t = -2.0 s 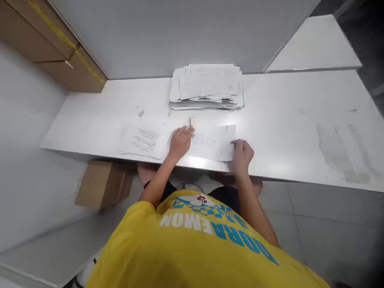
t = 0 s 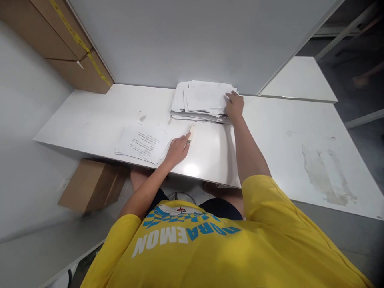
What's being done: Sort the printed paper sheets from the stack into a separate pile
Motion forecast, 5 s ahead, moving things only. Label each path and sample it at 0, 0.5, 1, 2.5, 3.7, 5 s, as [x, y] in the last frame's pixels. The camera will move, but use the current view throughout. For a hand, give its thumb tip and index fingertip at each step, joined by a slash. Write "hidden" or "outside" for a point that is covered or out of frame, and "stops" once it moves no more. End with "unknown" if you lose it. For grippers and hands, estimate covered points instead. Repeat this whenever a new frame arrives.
sheet with bold paragraphs: [143, 145] [143, 145] [148, 147] [198, 173] [202, 157] [207, 154]
left hand: [188, 144]/[190, 133] [191, 146]/[193, 134] [157, 165]/[161, 158] [176, 158]/[179, 159] [193, 138]/[196, 130] [196, 126]/[199, 122]
right hand: [226, 100]/[223, 97] [231, 122]/[227, 117] [241, 140]/[240, 133] [224, 146]/[215, 141] [189, 155]/[195, 144] [183, 154]/[185, 144]

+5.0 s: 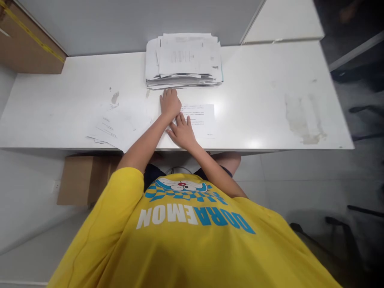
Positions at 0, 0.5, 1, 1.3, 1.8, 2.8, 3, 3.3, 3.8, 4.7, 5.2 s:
sheet with bold paragraphs: [191, 126] [210, 142] [196, 49] [190, 61] [187, 56] stops
mostly blank white sheet: [123, 126] [123, 126] [123, 126] [123, 126] [123, 126] [197, 146] [198, 146] [200, 147] [191, 140] [189, 133] [189, 134]
left hand: [176, 98]/[178, 92] [177, 105]/[177, 97] [184, 114]/[185, 106] [186, 118]/[188, 112] [174, 111]/[174, 98] [174, 166]/[178, 168] [169, 149]/[173, 149] [164, 149]/[168, 146] [165, 150]/[170, 143] [175, 151]/[175, 139] [172, 151]/[175, 139]
right hand: [167, 130]/[168, 119] [206, 149]/[197, 131] [172, 60]/[171, 48] [164, 80]/[165, 65] [225, 127]/[218, 116] [189, 157]/[189, 147] [191, 156]/[189, 150] [194, 155]/[192, 148] [186, 150]/[185, 144] [182, 157]/[181, 164] [180, 135]/[176, 123]

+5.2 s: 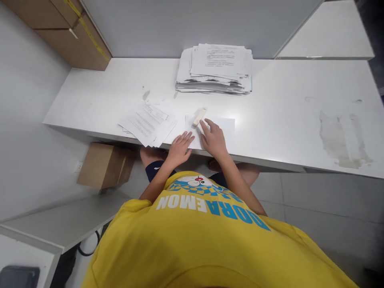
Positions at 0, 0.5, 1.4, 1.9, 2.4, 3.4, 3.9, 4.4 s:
mostly blank white sheet: [210, 134] [208, 139] [212, 144] [206, 147] outside [219, 62] stops
sheet with lines of text: [145, 124] [145, 124] [145, 124] [145, 124] [145, 124] [146, 129] [210, 141] [210, 141]
left hand: [190, 149]/[195, 137] [188, 151]/[195, 142] [192, 153]/[196, 143] [191, 153]/[194, 148] [163, 130]/[155, 119] [159, 141]/[161, 142] [190, 160]/[190, 163] [179, 140]/[181, 144]
right hand: [201, 134]/[198, 122] [202, 133]/[196, 124] [198, 134]/[194, 126] [195, 164]/[194, 145] [291, 90]/[319, 46] [250, 146]/[253, 135] [217, 152]/[212, 158] [209, 156]/[202, 158]

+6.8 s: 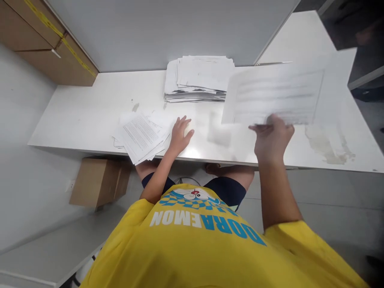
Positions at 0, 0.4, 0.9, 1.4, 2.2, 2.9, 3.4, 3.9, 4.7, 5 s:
sheet with lines of text: [279, 94] [221, 63] [203, 76] stops
sheet with small diagram: [140, 138] [140, 138] [140, 138] [140, 138] [142, 141] [192, 167] [197, 165] [204, 161] [215, 146] [213, 142]
left hand: [192, 131]/[192, 122] [196, 141]/[199, 135] [196, 142]/[200, 138] [166, 141]/[159, 127] [161, 147]/[154, 136] [174, 149]/[170, 144] [181, 149]/[179, 142] [181, 148]/[179, 139] [198, 146]/[196, 131] [192, 144]/[195, 134]
right hand: [266, 116]/[266, 123] [217, 81]/[217, 79] [218, 92]/[215, 102] [235, 146]/[239, 137] [233, 146]/[238, 135] [232, 146]/[238, 135] [232, 145]/[237, 134] [197, 173]/[193, 158] [209, 164]/[206, 148] [206, 160]/[204, 144]

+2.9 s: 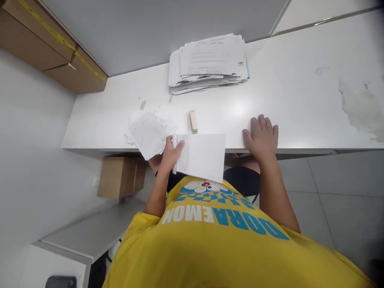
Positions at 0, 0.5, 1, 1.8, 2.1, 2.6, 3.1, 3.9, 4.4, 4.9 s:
sheet with small diagram: [199, 156] [205, 154] [212, 149] [223, 133] [221, 129] [220, 128] [223, 133] [222, 26] [205, 63] [208, 63]
left hand: [181, 140]/[177, 135] [189, 139]/[186, 133] [188, 139]/[186, 130] [205, 135]/[203, 120] [199, 134]/[202, 123] [194, 135]/[203, 126] [195, 133]/[205, 127] [196, 134]/[203, 124] [200, 134]/[206, 122] [198, 134]/[206, 121]
right hand: [244, 131]/[251, 119] [244, 131]/[250, 118] [206, 162]/[201, 148] [218, 152]/[215, 136] [216, 149]/[212, 133] [215, 149]/[213, 133] [221, 151]/[216, 138] [219, 56]/[217, 39] [204, 78]/[206, 82] [217, 95]/[213, 81]

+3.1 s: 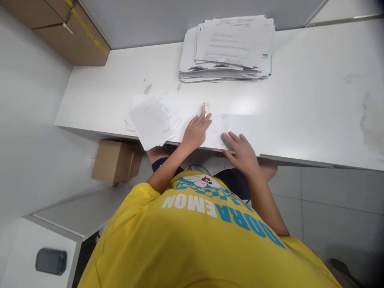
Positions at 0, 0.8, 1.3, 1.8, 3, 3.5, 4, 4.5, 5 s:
sheet with small diagram: [231, 133] [259, 1] [226, 49] stops
sheet with faint drawings: [150, 122] [150, 122] [150, 122] [150, 122] [225, 144] [209, 148] [196, 151] [201, 157] [201, 162]
sheet with dense text: hidden hidden hidden hidden hidden [227, 158] [234, 129] [175, 113] [164, 123]
left hand: [200, 128]/[212, 123] [202, 129]/[211, 120] [205, 130]/[214, 118] [204, 130]/[214, 117] [211, 155]/[206, 161] [198, 138]/[201, 139] [176, 140]/[179, 134] [179, 152]/[183, 147] [182, 158]/[181, 157]
right hand: [224, 151]/[221, 136] [245, 41]/[247, 19] [221, 67]/[221, 72] [231, 89]/[229, 73] [223, 138]/[219, 127] [248, 154]/[247, 150] [261, 133]/[260, 136] [179, 132]/[183, 132] [174, 133]/[180, 134]

